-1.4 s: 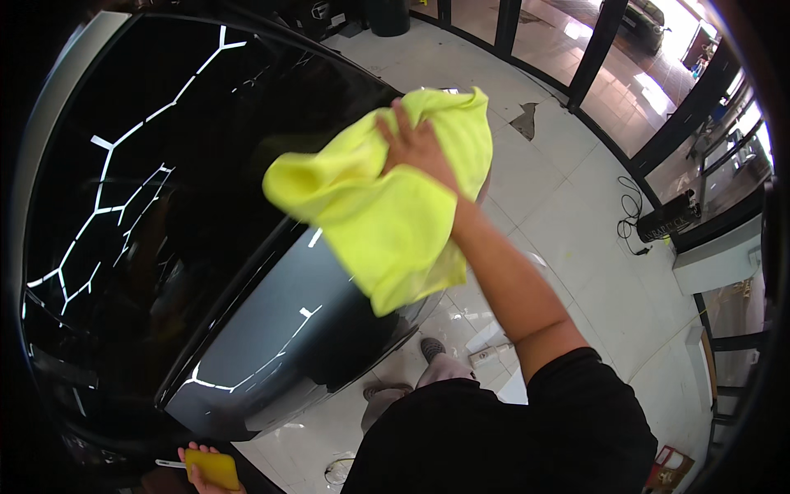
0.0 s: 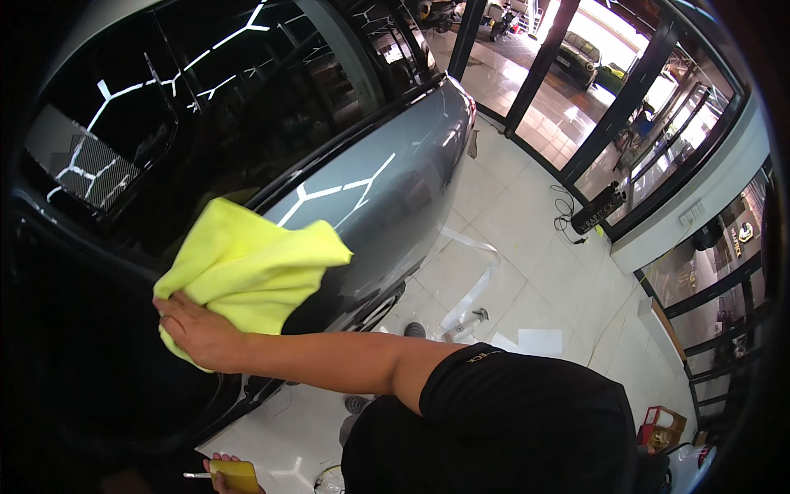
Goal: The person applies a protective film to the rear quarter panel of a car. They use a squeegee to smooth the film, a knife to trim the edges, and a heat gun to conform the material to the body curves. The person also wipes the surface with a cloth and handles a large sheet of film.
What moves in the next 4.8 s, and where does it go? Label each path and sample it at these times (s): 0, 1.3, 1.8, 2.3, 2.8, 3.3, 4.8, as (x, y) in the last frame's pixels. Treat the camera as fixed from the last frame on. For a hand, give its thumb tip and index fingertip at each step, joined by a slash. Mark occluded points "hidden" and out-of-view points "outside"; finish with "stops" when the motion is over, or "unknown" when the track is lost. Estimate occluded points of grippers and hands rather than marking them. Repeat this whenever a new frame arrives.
yellow-green microfiber cloth: (247, 274) (416, 147) (475, 94) (447, 108) (465, 88) (346, 182) hidden
yellow squeegee: (235, 475) (249, 450) (242, 476) (233, 472) (225, 468) (251, 458) (172, 388)
slim snap-off knife: (201, 475) (211, 440) (207, 477) (208, 469) (208, 462) (209, 456) (124, 362)
left hand: (214, 470)/(210, 455) (234, 438)/(220, 425) (218, 464)/(219, 452) (188, 439)/(198, 425) (202, 461)/(212, 450) (230, 453)/(219, 442) (137, 374)/(142, 367)
right hand: (182, 328)/(171, 309) (398, 131)/(402, 112) (497, 68)/(485, 69) (421, 110)/(417, 100) (461, 84)/(455, 82) (292, 220)/(281, 180) unknown

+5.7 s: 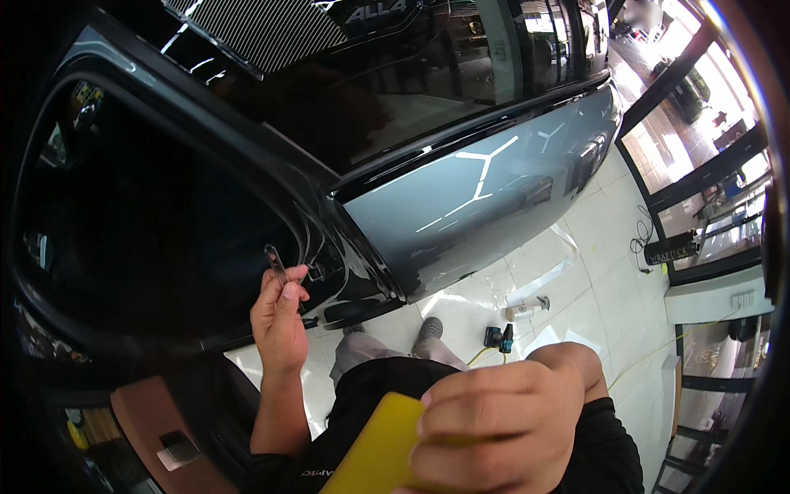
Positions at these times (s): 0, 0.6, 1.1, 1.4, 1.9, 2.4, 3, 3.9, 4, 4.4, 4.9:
yellow squeegee: (385, 451) (341, 392) stops
slim snap-off knife: (278, 268) (392, 234) (392, 214) (377, 220) (361, 229) (362, 226) (362, 224) stops
left hand: (293, 292)/(301, 273) (344, 228)/(340, 210) (329, 193)/(328, 186) (331, 196)/(328, 190) (325, 195)/(324, 188) (325, 193)/(325, 189) (326, 193)/(327, 188) stops
right hand: (428, 471)/(403, 477) (404, 266)/(401, 246) (397, 249)/(406, 239) (393, 265)/(394, 234) (390, 279)/(385, 232) (387, 279)/(385, 229) (394, 270)/(384, 226) (394, 275)/(388, 228) (394, 274)/(388, 227) (397, 275)/(389, 229) (397, 267)/(386, 221)

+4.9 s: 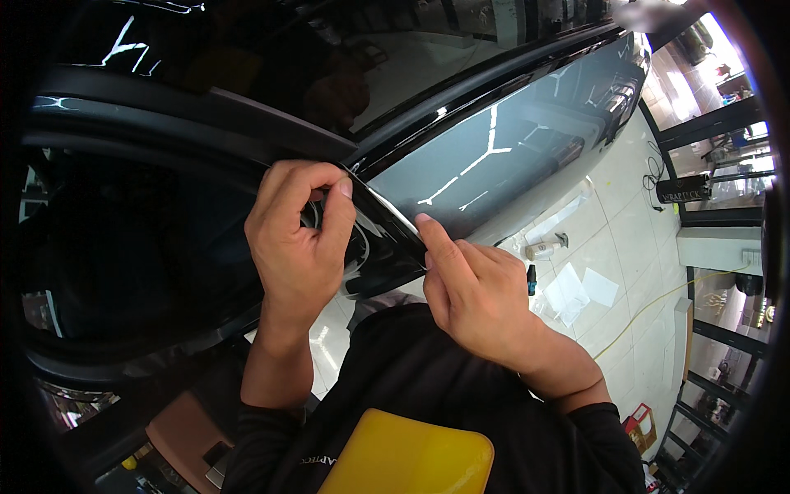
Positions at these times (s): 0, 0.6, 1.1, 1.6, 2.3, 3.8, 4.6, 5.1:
slim snap-off knife: (395, 212) (407, 220) (417, 220) (421, 219) (443, 211) (555, 235) (415, 324) (522, 335)
right hand: (439, 264)/(425, 217) (449, 267)/(434, 221) (454, 261)/(440, 216) (454, 255)/(442, 216) (474, 248)/(460, 208) (552, 276)/(549, 255) (435, 336)/(411, 316) (465, 433)/(421, 369)

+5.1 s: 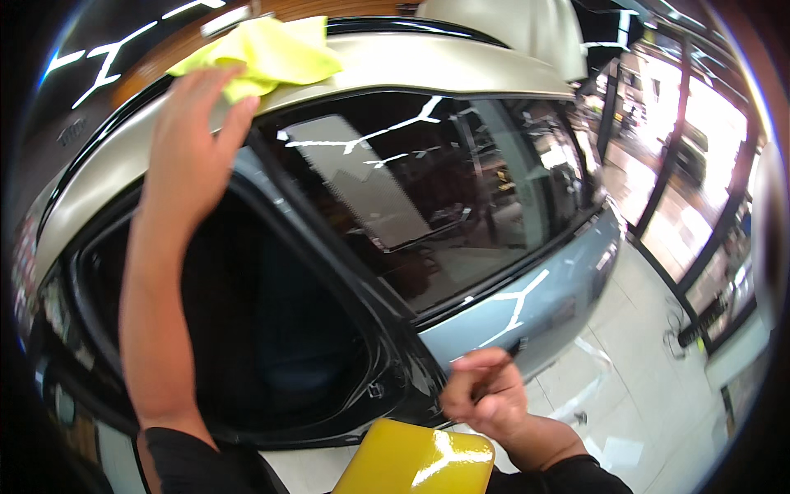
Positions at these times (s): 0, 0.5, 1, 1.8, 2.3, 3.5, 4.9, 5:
yellow-green microfiber cloth: (262, 54) (308, 267) (377, 424) (407, 371) (365, 366) hidden hidden hidden
yellow squeegee: (417, 461) (553, 403) (604, 331) (587, 335) (574, 325) (658, 285) (671, 227) (671, 227)
slim snap-off knife: (520, 401) (625, 343) (618, 338) (612, 325) (601, 316) (668, 290) (621, 213) (616, 210)
right hand: (480, 407)/(458, 359) (594, 385)/(587, 367) (620, 319)/(610, 318) (604, 321)/(596, 316) (593, 312)/(584, 308) (655, 298)/(652, 288) (630, 219)/(623, 214) (626, 215)/(620, 211)

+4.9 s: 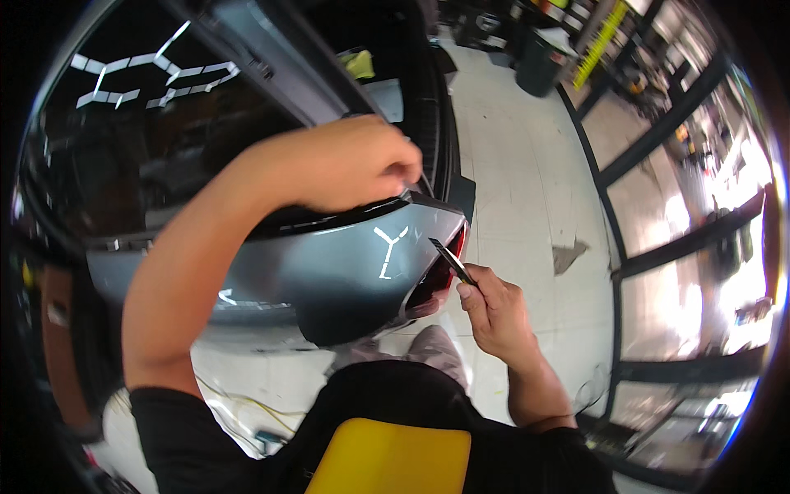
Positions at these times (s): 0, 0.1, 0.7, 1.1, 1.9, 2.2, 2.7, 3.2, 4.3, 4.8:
slim snap-off knife: (453, 263) (453, 249) (441, 224) (434, 210) (432, 206) (437, 202) (435, 202) (445, 207) (452, 214) (452, 216)
left hand: (393, 196)/(400, 182) (399, 187)/(403, 177) (382, 195)/(393, 188) (388, 193)/(405, 186) (395, 189)/(409, 191) (385, 192)/(404, 192) (387, 190)/(400, 189) (397, 199)/(390, 195) (405, 197)/(393, 194) (407, 194)/(397, 189)
right hand: (465, 293)/(460, 268) (468, 276)/(463, 256) (469, 241)/(452, 215) (472, 235)/(448, 205) (474, 224)/(445, 199) (480, 218)/(447, 194) (487, 217)/(451, 195) (486, 224)/(453, 199) (477, 237)/(458, 209) (478, 238)/(459, 211)

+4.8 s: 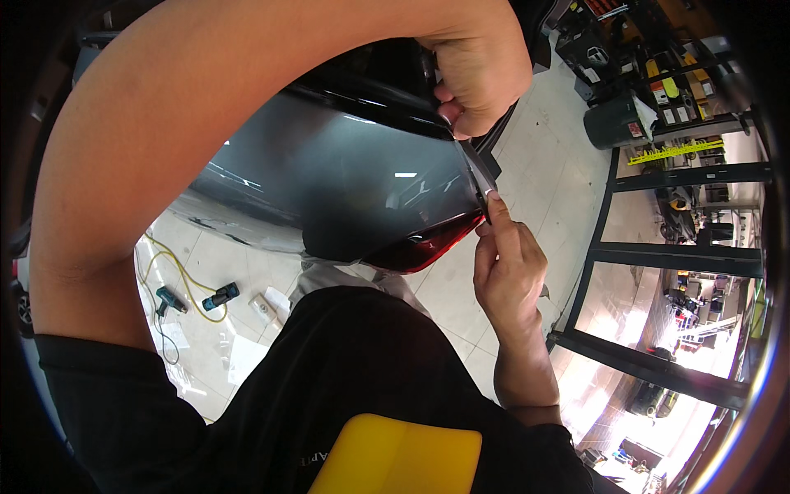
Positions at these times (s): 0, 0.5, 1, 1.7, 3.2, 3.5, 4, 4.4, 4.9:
yellow squeegee: (400, 457) (400, 457) (400, 457) (400, 457) outside (246, 412) (166, 284) hidden hidden
slim snap-off knife: (480, 190) (483, 192) (484, 193) (509, 216) (190, 322) (193, 313) (142, 259) hidden hidden
left hand: (459, 131)/(447, 119) (464, 130)/(445, 111) (465, 125)/(445, 112) (450, 134)/(442, 124) (207, 337)/(198, 305) (211, 335)/(198, 299) (147, 275)/(158, 246) (185, 273)/(188, 270) (158, 216)/(164, 213)
right hand: (489, 232)/(493, 191) (491, 235)/(494, 195) (493, 236)/(497, 196) (510, 245)/(517, 211) outside (282, 421)/(261, 400) (180, 296)/(194, 298) unknown

